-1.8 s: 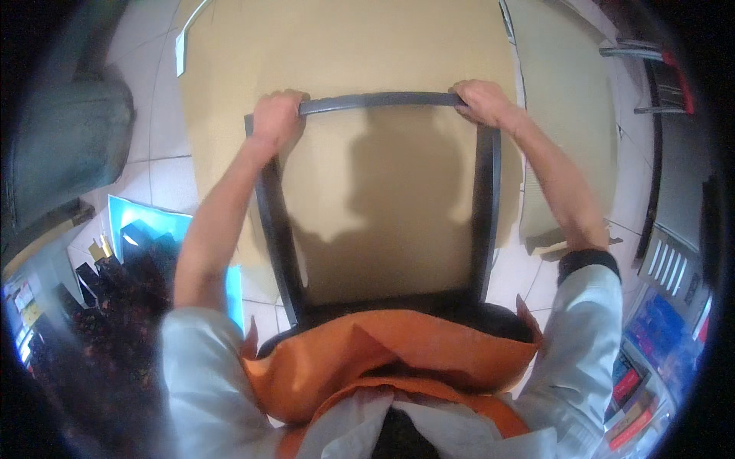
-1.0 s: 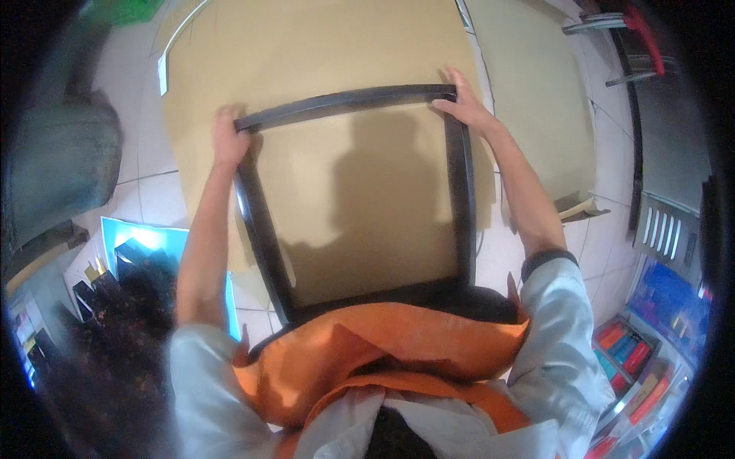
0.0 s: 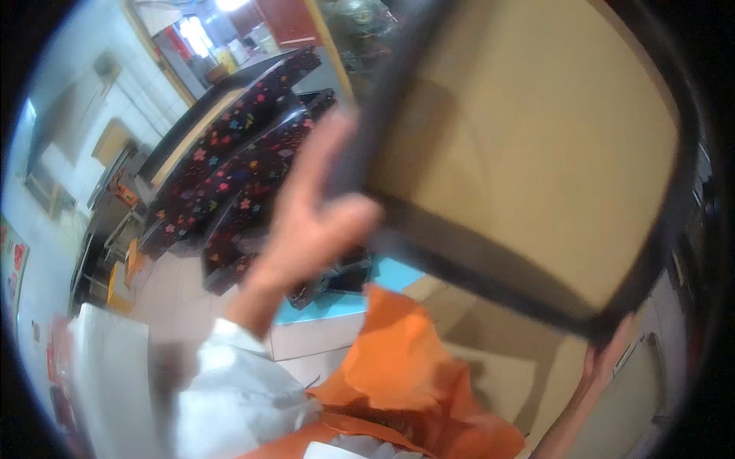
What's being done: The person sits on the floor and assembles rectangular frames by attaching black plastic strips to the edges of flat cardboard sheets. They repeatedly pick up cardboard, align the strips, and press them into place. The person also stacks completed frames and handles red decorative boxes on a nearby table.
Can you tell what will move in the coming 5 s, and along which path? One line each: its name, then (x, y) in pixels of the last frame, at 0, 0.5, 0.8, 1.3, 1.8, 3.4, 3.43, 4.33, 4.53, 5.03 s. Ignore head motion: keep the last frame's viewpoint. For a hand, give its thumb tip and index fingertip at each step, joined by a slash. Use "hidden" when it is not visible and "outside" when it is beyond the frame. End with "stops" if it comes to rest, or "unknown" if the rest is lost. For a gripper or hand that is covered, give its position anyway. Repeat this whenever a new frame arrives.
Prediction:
black floral cardboard box tray: (523, 149) (195, 60) (205, 105) (197, 118) (197, 118) hidden hidden hidden hidden hidden
black floral cardboard box tray: (505, 356) (505, 356) (505, 356) (505, 356) (505, 356) (575, 342) (576, 343) (540, 352) (525, 354) (513, 360)
left hand: (367, 209)/(331, 123) (98, 154)/(112, 151) (114, 172)/(124, 175) (101, 208)/(114, 199) (404, 291)/(407, 280) (448, 296)/(450, 278) (449, 295)/(451, 279) (403, 322)/(418, 325) (390, 324)/(410, 327) (392, 304)/(411, 309)
right hand: (628, 319)/(620, 304) (548, 186)/(529, 164) (516, 250)/(506, 241) (497, 274)/(488, 271) (530, 379)/(538, 374) (536, 417)/(541, 417) (536, 418)/(541, 418) (521, 423)/(540, 422) (502, 442)/(521, 431) outside/(489, 445)

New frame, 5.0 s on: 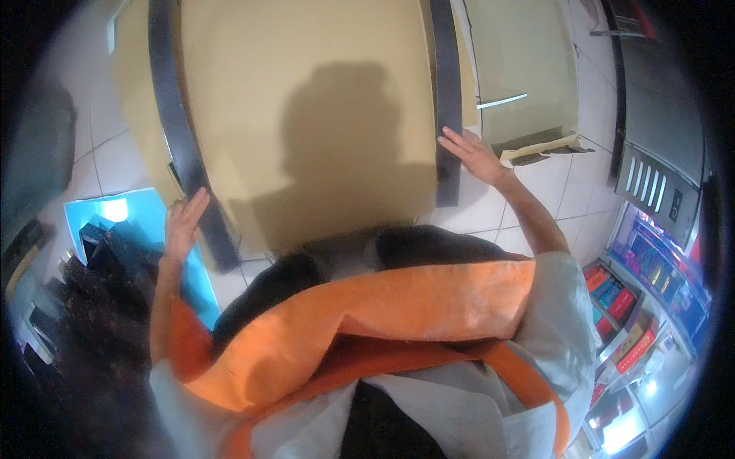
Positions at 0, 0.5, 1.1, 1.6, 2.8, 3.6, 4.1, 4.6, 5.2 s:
black floral cardboard box tray: (312, 103) (307, 77) (292, 79) (261, 54) (246, 46) (211, 44) (213, 58) (273, 81) (303, 82)
left hand: (196, 223)/(205, 198) (243, 188)/(242, 187) (320, 173)/(352, 159) (277, 121)/(316, 101) (284, 116)/(328, 98) (250, 103)/(258, 100) (260, 160)/(241, 149) (256, 242)/(246, 226) (196, 44)/(188, 47)
right hand: (467, 157)/(441, 140) (433, 130)/(426, 123) (417, 141)/(409, 134) (372, 88)/(366, 85) (386, 133)/(380, 116) (359, 88)/(336, 59) (362, 91)/(361, 70) (420, 184)/(422, 171) outside

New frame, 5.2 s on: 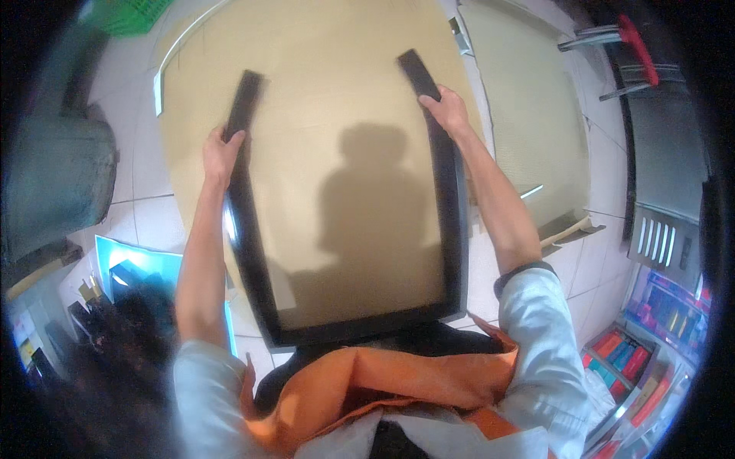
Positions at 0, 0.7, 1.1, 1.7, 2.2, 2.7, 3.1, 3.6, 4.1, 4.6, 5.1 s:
black floral cardboard box tray: (345, 201) (344, 220) (343, 226) (342, 229) (341, 224) (348, 238) (348, 242) (345, 232) (345, 232) (353, 215) (209, 134)
left hand: (243, 132)/(235, 131) (229, 137)/(236, 142) (244, 146)/(242, 144) (241, 151)/(221, 140) (233, 156)/(222, 143) (222, 181)/(230, 161) (272, 178)/(265, 138) (274, 150)/(276, 134) (231, 165)/(234, 139) (289, 314)/(279, 308) (199, 353)/(173, 323)
right hand: (419, 99)/(432, 95) (412, 121)/(410, 98) (422, 117)/(424, 111) (424, 120)/(445, 100) (424, 119)/(442, 100) (455, 145)/(439, 127) (417, 152)/(403, 118) (414, 125)/(408, 112) (429, 123)/(421, 105) (458, 282)/(461, 274) (457, 176)/(446, 170)

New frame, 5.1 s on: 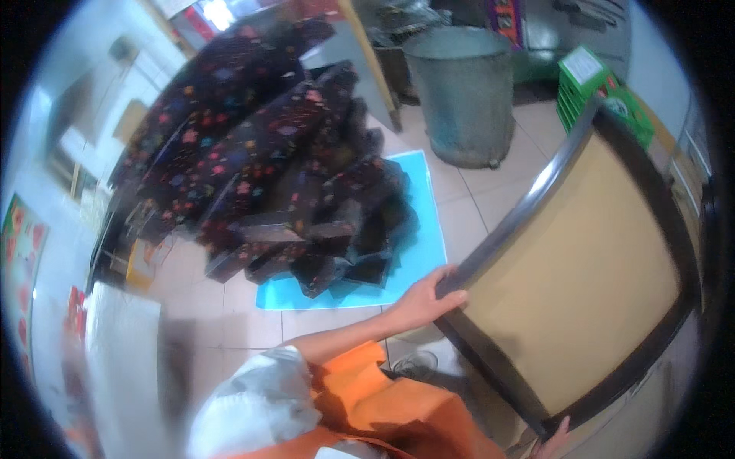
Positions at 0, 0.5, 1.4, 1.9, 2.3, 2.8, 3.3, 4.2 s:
black floral cardboard box tray: (574, 275) (170, 7) hidden hidden hidden hidden hidden hidden
flat tan die-cut cardboard sheet: (575, 312) (575, 312) (575, 312) (575, 312) (575, 312) (544, 342) (535, 339) (524, 317)
grey-brown wrapping paper sheet: (592, 457) (592, 457) (592, 457) (592, 457) (592, 457) (592, 457) (592, 457) outside
left hand: (468, 301)/(453, 268) (46, 161)/(69, 140) (261, 262)/(259, 231) (295, 342)/(296, 341) (284, 301)/(285, 301) (399, 348)/(404, 341) (432, 256)/(432, 249) (428, 254)/(429, 241)

